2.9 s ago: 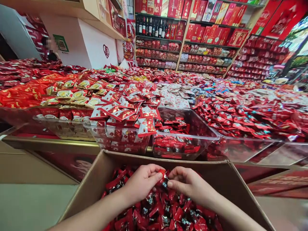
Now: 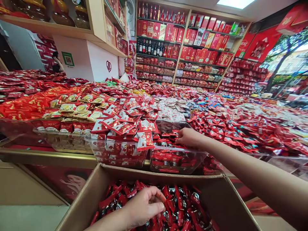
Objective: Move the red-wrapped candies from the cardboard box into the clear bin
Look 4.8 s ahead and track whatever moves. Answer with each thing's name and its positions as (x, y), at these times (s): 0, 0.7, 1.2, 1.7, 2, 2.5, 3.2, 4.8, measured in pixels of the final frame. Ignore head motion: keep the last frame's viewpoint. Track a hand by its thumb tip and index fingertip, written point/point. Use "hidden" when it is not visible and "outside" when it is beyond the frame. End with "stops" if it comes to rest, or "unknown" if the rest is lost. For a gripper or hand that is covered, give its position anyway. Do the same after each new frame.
red and black wrapped candy: hidden hidden (176, 204) (174, 217) outside (169, 211) (172, 205) hidden

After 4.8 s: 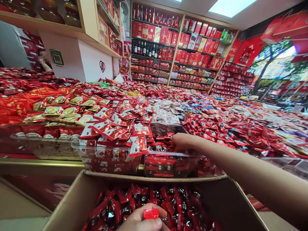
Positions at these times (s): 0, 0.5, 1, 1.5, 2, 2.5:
red and black wrapped candy: hidden hidden (153, 219) (152, 220) (155, 223) (160, 207)
right hand: (178, 151)/(177, 153) (176, 143)/(175, 144) (174, 145)/(174, 143) (178, 140)/(178, 141) outside (166, 204)/(164, 206)

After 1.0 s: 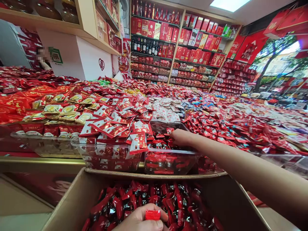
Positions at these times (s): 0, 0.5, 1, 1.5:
red and black wrapped candy: (153, 216) (152, 216) (155, 220) (160, 204)
left hand: (165, 225)/(166, 221) outside/(165, 209) outside/(162, 191) (165, 221)/(169, 221)
right hand: (174, 142)/(174, 141) (178, 137)/(178, 139) (160, 230)/outside (166, 201)/(165, 203)

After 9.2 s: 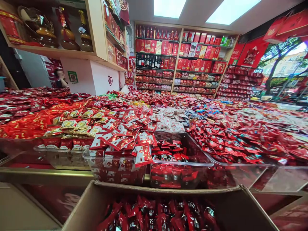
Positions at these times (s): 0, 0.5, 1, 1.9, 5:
red and black wrapped candy: hidden hidden hidden (167, 214) outside

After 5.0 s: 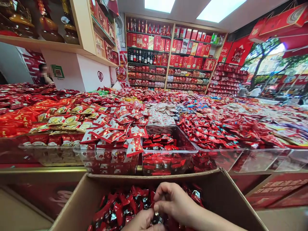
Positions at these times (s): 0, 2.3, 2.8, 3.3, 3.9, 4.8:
red and black wrapped candy: hidden hidden hidden (158, 212) (157, 192) (153, 196)
right hand: (156, 206)/(155, 200) (168, 135)/(170, 137) unknown

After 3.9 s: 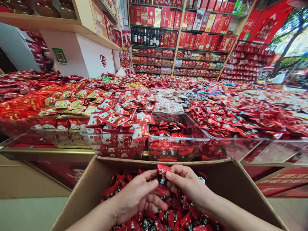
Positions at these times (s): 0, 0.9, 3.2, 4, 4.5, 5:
left hand: (158, 179)/(166, 177) (157, 183)/(158, 169) (154, 218)/(163, 201) (163, 188)/(168, 185) (164, 196)/(167, 186) unknown
right hand: (168, 175)/(169, 183) (166, 185)/(171, 183) (168, 224)/(167, 220) (166, 184)/(167, 183) (171, 176)/(168, 179) (162, 201)/(159, 194)

